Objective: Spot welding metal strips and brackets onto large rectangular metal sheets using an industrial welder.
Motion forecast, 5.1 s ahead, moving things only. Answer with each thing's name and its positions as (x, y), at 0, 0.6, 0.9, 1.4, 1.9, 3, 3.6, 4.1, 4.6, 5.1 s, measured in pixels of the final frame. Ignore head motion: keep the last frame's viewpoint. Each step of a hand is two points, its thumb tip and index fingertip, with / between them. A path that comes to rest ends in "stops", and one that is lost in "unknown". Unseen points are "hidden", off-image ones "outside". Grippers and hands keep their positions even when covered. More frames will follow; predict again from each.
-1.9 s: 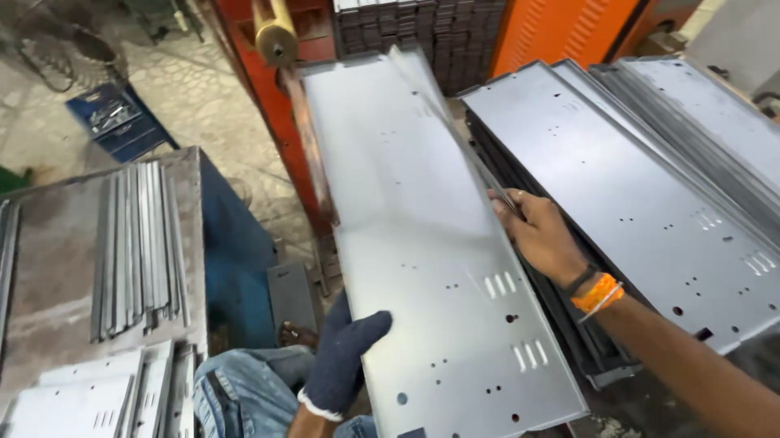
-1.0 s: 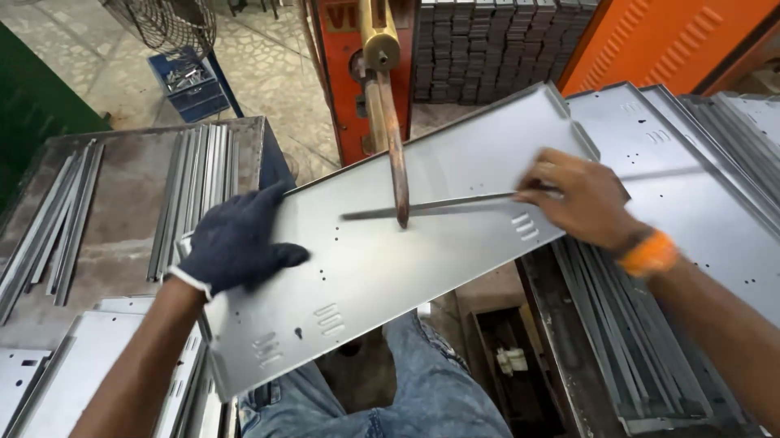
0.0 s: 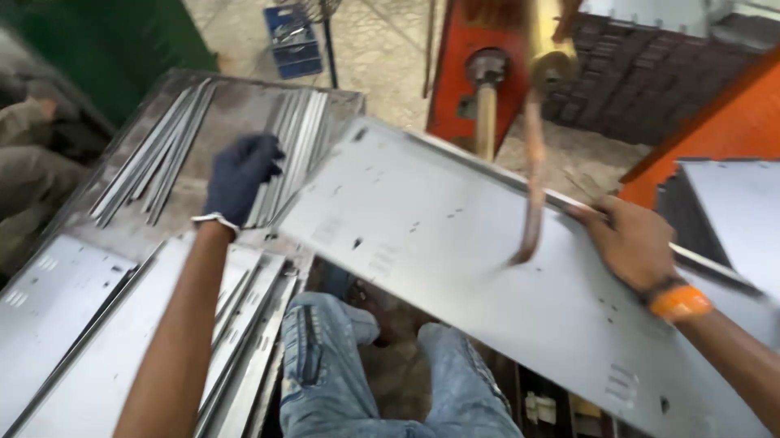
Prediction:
large perforated metal sheet: (524, 274) (496, 257) (485, 265) (484, 268) (492, 270) (497, 273) (498, 273) (507, 276) (510, 350) (524, 362)
thin metal strip: (567, 204) (557, 199) (541, 191) (524, 180) (526, 187) (523, 188) (526, 189) (535, 195) (538, 250) (556, 266)
thin metal strip: hidden hidden hidden (231, 165) (370, 230) (523, 195) (525, 197) (534, 201) (537, 256) (554, 271)
left hand: (275, 149)/(281, 149) (296, 231)/(290, 232) (270, 247)/(278, 238) (135, 285)/(140, 271) (197, 225)/(213, 212) (347, 176)/(347, 168) (361, 181)/(364, 160) (350, 194)/(364, 175) (357, 247)/(356, 236) (369, 248)/(364, 241)
right hand: (577, 209)/(586, 217) (572, 210)/(584, 203) (556, 199)/(564, 192) (544, 184)/(549, 178) (542, 191)/(543, 189) (543, 197)/(544, 187) (542, 197)/(544, 187) (539, 198)/(555, 199) (546, 264)/(565, 266) (563, 270)/(582, 281)

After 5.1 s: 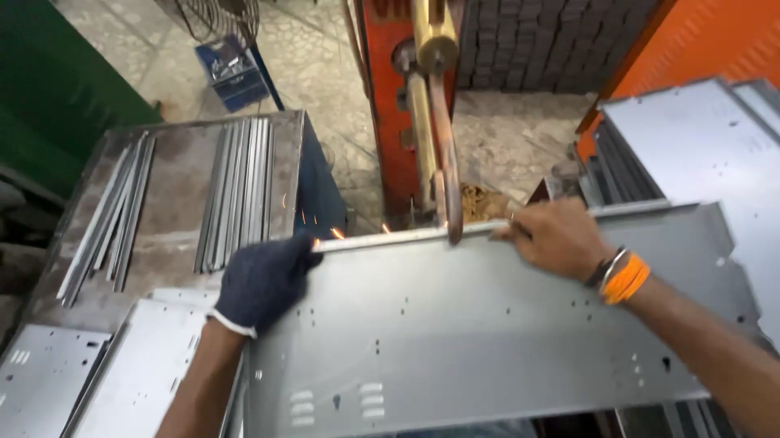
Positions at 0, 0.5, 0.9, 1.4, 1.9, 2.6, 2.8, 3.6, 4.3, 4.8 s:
large perforated metal sheet: (481, 322) (534, 320) (550, 305) (610, 315) (521, 307) (378, 329) (387, 329) (298, 342) (295, 348) (366, 408)
thin metal strip: (487, 226) (535, 219) (545, 209) (606, 215) (519, 211) (386, 241) (392, 239) (297, 248) (298, 260) (374, 325)
thin metal strip: (487, 231) (535, 226) (545, 214) (606, 220) (519, 216) (386, 246) (392, 244) (297, 255) (298, 265) (374, 330)
left hand: (314, 257)/(307, 252) (367, 251)/(362, 245) (385, 242)/(379, 232) (409, 213)/(408, 177) (367, 250)/(361, 228) (397, 252)/(387, 238) (403, 246)/(392, 241) (326, 256)/(305, 257) (322, 268)/(301, 272) (390, 332)/(376, 324)
right hand: (497, 228)/(518, 233) (552, 228)/(565, 220) (560, 217)/(574, 212) (623, 220)/(639, 212) (534, 221)/(544, 204) (469, 233)/(493, 234) (473, 235)/(487, 228) (491, 229)/(490, 221) (488, 231)/(481, 222) (506, 333)/(502, 300)

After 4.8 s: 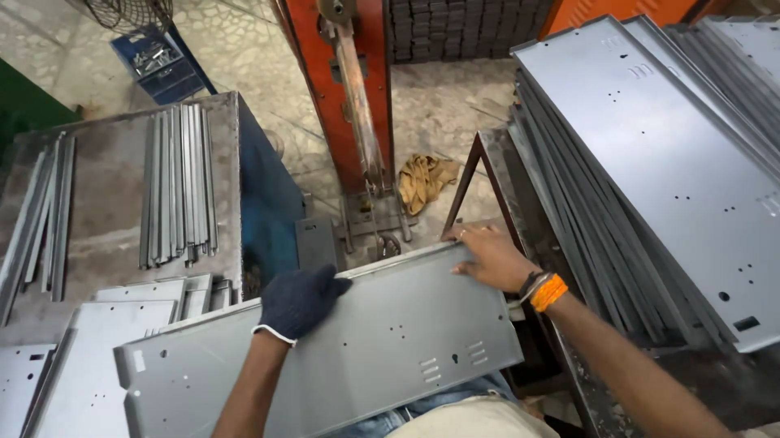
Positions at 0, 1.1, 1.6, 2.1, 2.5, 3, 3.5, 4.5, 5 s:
large perforated metal sheet: (329, 355) (283, 367) outside outside outside (134, 432) (135, 434) (145, 352) (145, 352)
large perforated metal sheet: (652, 170) (652, 170) (652, 170) (652, 170) (652, 170) (652, 170) (652, 170) (652, 170) (721, 113)
thin metal strip: hidden (439, 256) (340, 293) (353, 308) (342, 323) (325, 322) (300, 313) (687, 218) (649, 116)
left hand: (345, 284)/(331, 279) (278, 305)/(267, 297) outside outside outside outside (115, 426)/(63, 419) (563, 256)/(568, 252) (574, 221)/(568, 203)
right hand: (453, 269)/(447, 240) (489, 250)/(489, 242) (392, 293)/(394, 290) (391, 308)/(398, 306) (381, 321)/(386, 320) (366, 317)/(371, 318) (344, 310)/(349, 307) (639, 204)/(646, 199) (643, 138)/(650, 153)

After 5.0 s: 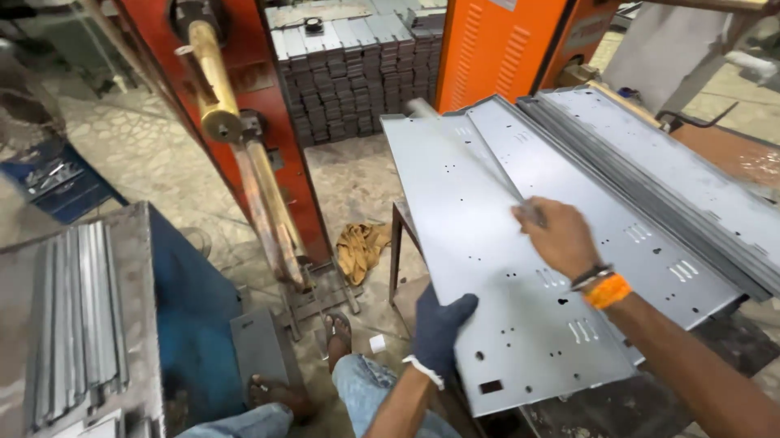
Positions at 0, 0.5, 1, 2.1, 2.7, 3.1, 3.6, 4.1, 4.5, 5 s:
large perforated metal sheet: (500, 255) (376, 274) (345, 300) (282, 297) (322, 284) (311, 272) (311, 273) (324, 276) (315, 275) (304, 277)
thin metal strip: (512, 195) (437, 194) (414, 220) (277, 238) (323, 212) (332, 211) (336, 206) (347, 203) (338, 205) (326, 209)
left hand: (473, 300)/(468, 280) (353, 367)/(347, 333) (331, 414)/(326, 376) (165, 324)/(132, 275) outside (116, 387)/(112, 383) (120, 367)/(105, 378) (96, 374)/(89, 378) (67, 379)/(65, 382) (84, 369)/(71, 385)
right hand: (512, 214)/(523, 224) (437, 254)/(439, 257) (408, 282)/(415, 274) (282, 237)/(289, 207) (322, 217)/(339, 214) (351, 219)/(361, 210) (364, 217)/(368, 216) (377, 214)/(382, 214) (370, 214)/(374, 218) (355, 217)/(361, 216)

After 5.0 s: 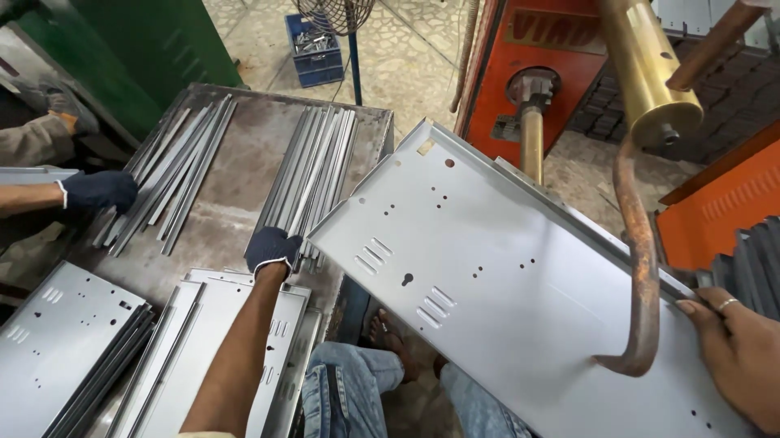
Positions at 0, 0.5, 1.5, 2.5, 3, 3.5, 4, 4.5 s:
large perforated metal sheet: (548, 310) (561, 315) (553, 340) (572, 345) (567, 331) (579, 343) (573, 345) (583, 350)
thin metal strip: (640, 262) (652, 260) (616, 250) (626, 255) (617, 245) (612, 253) (611, 259) (589, 251)
thin metal strip: hidden (305, 209) (353, 292) (624, 262) (615, 252) (610, 262) (609, 267) (588, 260)
left hand: (301, 238)/(286, 243) (282, 285)/(278, 288) (170, 317)/(169, 303) (441, 242)/(420, 238) (411, 233)/(416, 222) (416, 240)/(413, 224) (399, 230)/(407, 202) (391, 208)/(397, 191)
right hand: (688, 304)/(688, 302) (685, 298)/(700, 297) (635, 261)/(633, 246) (624, 257)/(634, 236) (622, 252)/(632, 232) (628, 259)/(632, 244) (624, 261)/(630, 250) (594, 259)/(615, 253)

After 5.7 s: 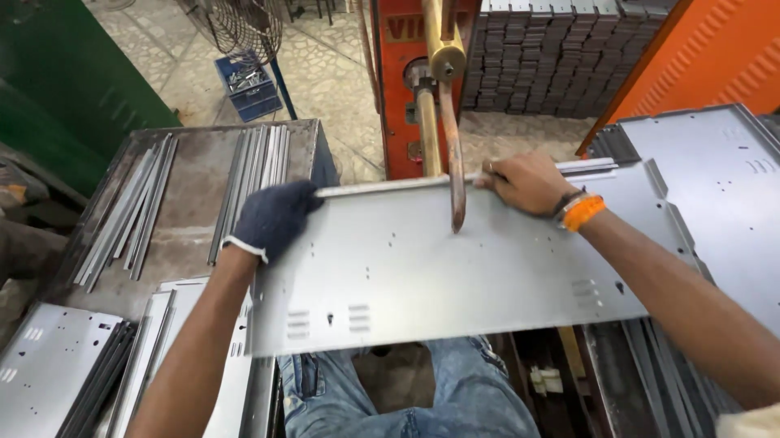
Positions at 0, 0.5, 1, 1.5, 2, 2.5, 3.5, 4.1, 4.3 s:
large perforated metal sheet: (463, 262) (473, 300) (514, 301) (539, 308) (580, 292) (597, 304) (392, 307) (396, 308) (386, 308)
thin metal strip: (463, 179) (477, 211) (513, 213) (538, 220) (581, 201) (598, 209) (400, 225) (402, 224) (395, 227)
thin metal strip: (463, 184) (477, 217) (513, 218) (538, 225) (581, 207) (597, 215) (400, 230) (402, 229) (395, 232)
left hand: (316, 200)/(314, 191) (327, 233)/(323, 225) (363, 224)/(356, 221) (387, 231)/(380, 229) (412, 198)/(398, 152) (430, 196)/(426, 155) (427, 232)/(419, 223) (434, 230)/(422, 227) (436, 232)/(418, 230)
right hand: (479, 182)/(495, 183) (497, 220)/(515, 226) (529, 216)/(565, 226) (551, 229)/(587, 233) (597, 213)/(641, 223) (614, 215)/(655, 224) (488, 227)/(498, 229) (483, 223)/(496, 226) (486, 226)/(498, 222)

